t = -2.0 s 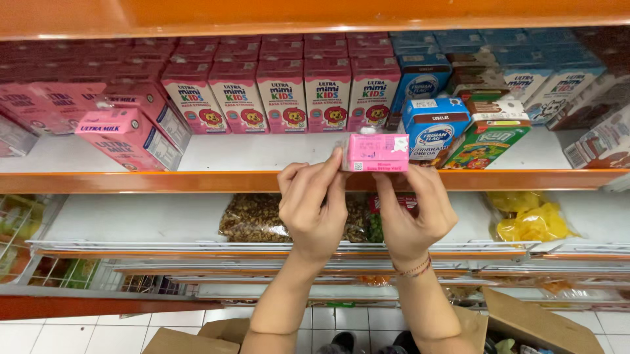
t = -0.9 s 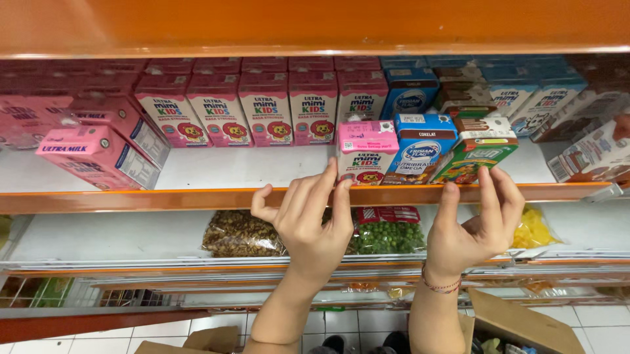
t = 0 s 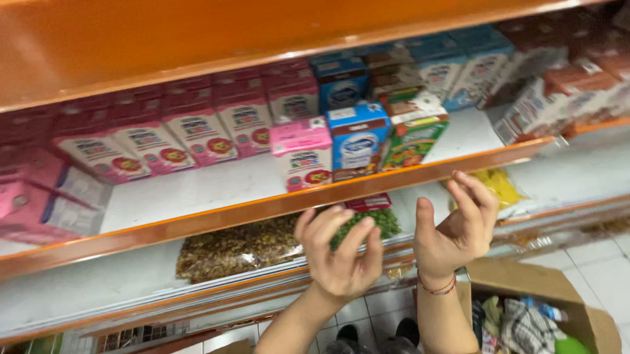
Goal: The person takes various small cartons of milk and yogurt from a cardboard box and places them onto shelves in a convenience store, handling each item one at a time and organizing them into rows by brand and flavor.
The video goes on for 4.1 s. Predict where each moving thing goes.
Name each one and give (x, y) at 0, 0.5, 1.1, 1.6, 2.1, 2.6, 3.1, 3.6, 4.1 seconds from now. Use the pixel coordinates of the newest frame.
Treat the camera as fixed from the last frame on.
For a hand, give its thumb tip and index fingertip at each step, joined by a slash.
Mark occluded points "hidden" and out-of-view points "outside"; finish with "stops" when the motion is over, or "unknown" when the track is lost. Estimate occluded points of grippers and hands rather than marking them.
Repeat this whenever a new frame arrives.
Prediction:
pink Ultra Milk carton: hidden hidden outside outside outside (599, 353) outside (517, 254) (255, 270)
left hand: (376, 227)/(367, 219) (520, 309)/(532, 293) outside/(536, 351) outside/(510, 342) outside/(523, 347) (575, 348)/(575, 336) (611, 315)/(616, 285) (489, 281)/(490, 242) (231, 306)/(217, 266)
right hand: (421, 193)/(450, 181) (559, 306)/(593, 303) outside outside outside outside/(614, 349) outside (512, 278)/(526, 240) (266, 290)/(278, 242)

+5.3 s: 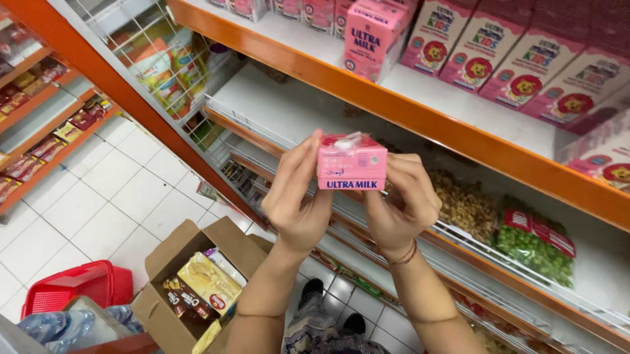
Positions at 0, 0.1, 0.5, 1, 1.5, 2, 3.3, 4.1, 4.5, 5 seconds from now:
pink Ultra Milk carton: (351, 164) (335, 132) (310, 43) outside outside outside hidden hidden hidden hidden
left hand: (331, 166)/(316, 139) (322, 142)/(303, 110) (302, 68)/(291, 31) (318, 67)/(309, 31) (326, 68)/(316, 28) (324, 62)/(320, 26) (491, 268)/(526, 243) outside outside outside
right hand: (361, 169)/(378, 158) (350, 146)/(367, 134) (365, 95)/(393, 70) (372, 99)/(400, 84) (378, 106)/(404, 93) (377, 102)/(407, 86) (545, 275)/(583, 290) outside outside outside

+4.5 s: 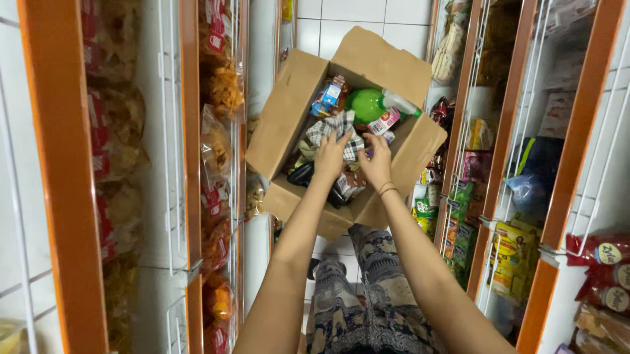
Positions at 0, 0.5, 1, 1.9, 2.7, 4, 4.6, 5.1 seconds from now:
blue Frisian Flag chocolate carton: (329, 96) (337, 97) (344, 106) (338, 127) outside outside outside outside
black and white checkered cloth: (333, 133) (330, 156) stops
left hand: (340, 159)/(351, 131) (338, 115)/(320, 105) (335, 122)/(331, 103) (339, 117)/(326, 98) outside outside outside outside
right hand: (361, 149)/(364, 134) (351, 155)/(351, 145) (360, 128)/(358, 121) (357, 121)/(343, 123) (196, 309)/(169, 280) outside outside outside

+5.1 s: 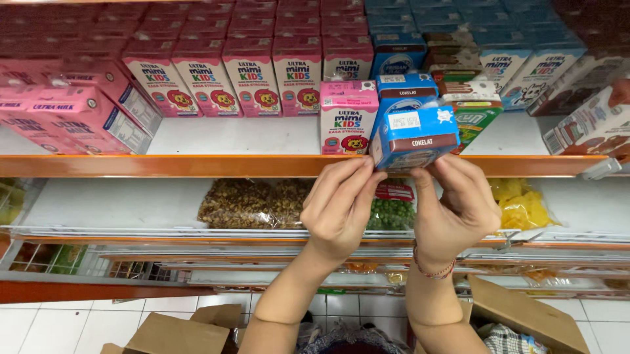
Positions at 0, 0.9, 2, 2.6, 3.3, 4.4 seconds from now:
pink Ultra Mimi Kids carton: (348, 118) (348, 118) (348, 118) (348, 118) (348, 118) (352, 130)
blue Frisian Flag chocolate carton: (413, 139) (412, 122) (411, 130) (408, 127) (405, 131) (414, 130)
blue Frisian Flag chocolate carton: (407, 93) (402, 78) (401, 82) (398, 82) (396, 85) (404, 83)
left hand: (379, 172)/(369, 160) (376, 156)/(368, 150) (376, 161)/(369, 156) (375, 170)/(388, 126) (375, 172)/(380, 133) (328, 154)/(323, 135)
right hand: (415, 164)/(439, 154) (412, 153)/(434, 142) (418, 155)/(431, 152) (415, 161)/(438, 127) (411, 161)/(438, 124) (411, 158)/(447, 126)

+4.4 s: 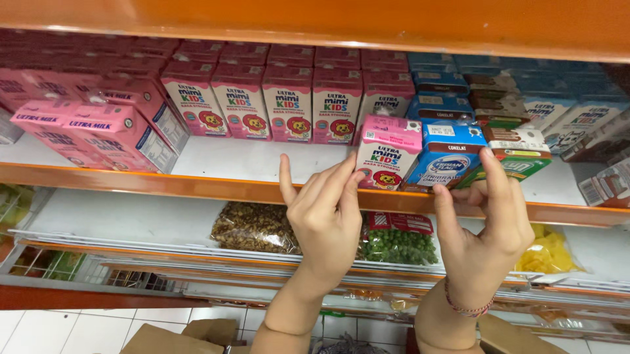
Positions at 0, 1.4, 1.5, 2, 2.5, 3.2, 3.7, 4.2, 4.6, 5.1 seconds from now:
pink Ultra Mimi Kids carton: (387, 153) hidden hidden hidden hidden hidden hidden hidden (383, 177) (383, 177)
blue Frisian Flag chocolate carton: (445, 157) hidden hidden hidden hidden hidden hidden hidden (449, 181) (449, 181)
pink Ultra Mimi Kids carton: hidden outside outside outside outside outside outside outside outside (528, 320)
left hand: (355, 174)/(354, 155) outside outside outside outside outside outside outside outside outside/(475, 301)
right hand: (439, 184)/(484, 157) outside outside outside outside outside outside outside outside (509, 344)/(519, 282)

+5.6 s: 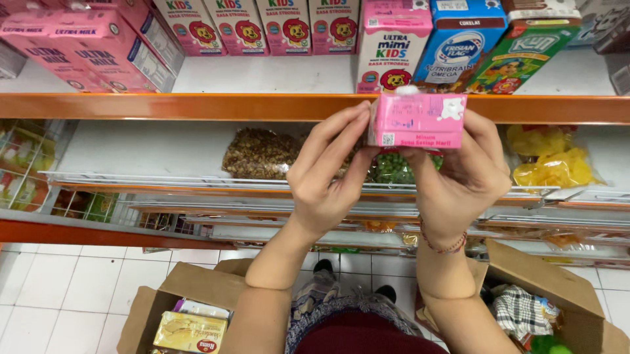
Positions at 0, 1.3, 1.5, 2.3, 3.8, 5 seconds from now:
pink Ultra Mimi Kids carton: (392, 47) (368, 27) (367, 19) (366, 11) hidden hidden
pink Ultra Mimi Kids carton: (417, 122) (392, 75) (389, 72) (379, 68) hidden hidden
black and white checkered cloth: (522, 312) (522, 312) (522, 312) (522, 312) (545, 324) (587, 348)
left hand: (369, 145)/(363, 113) (350, 103)/(333, 81) (348, 98)/(333, 74) (346, 95)/(336, 53) (545, 347)/(582, 325) outside
right hand: (405, 142)/(434, 117) (396, 98)/(409, 95) (392, 97)/(409, 93) (389, 103)/(404, 64) outside outside

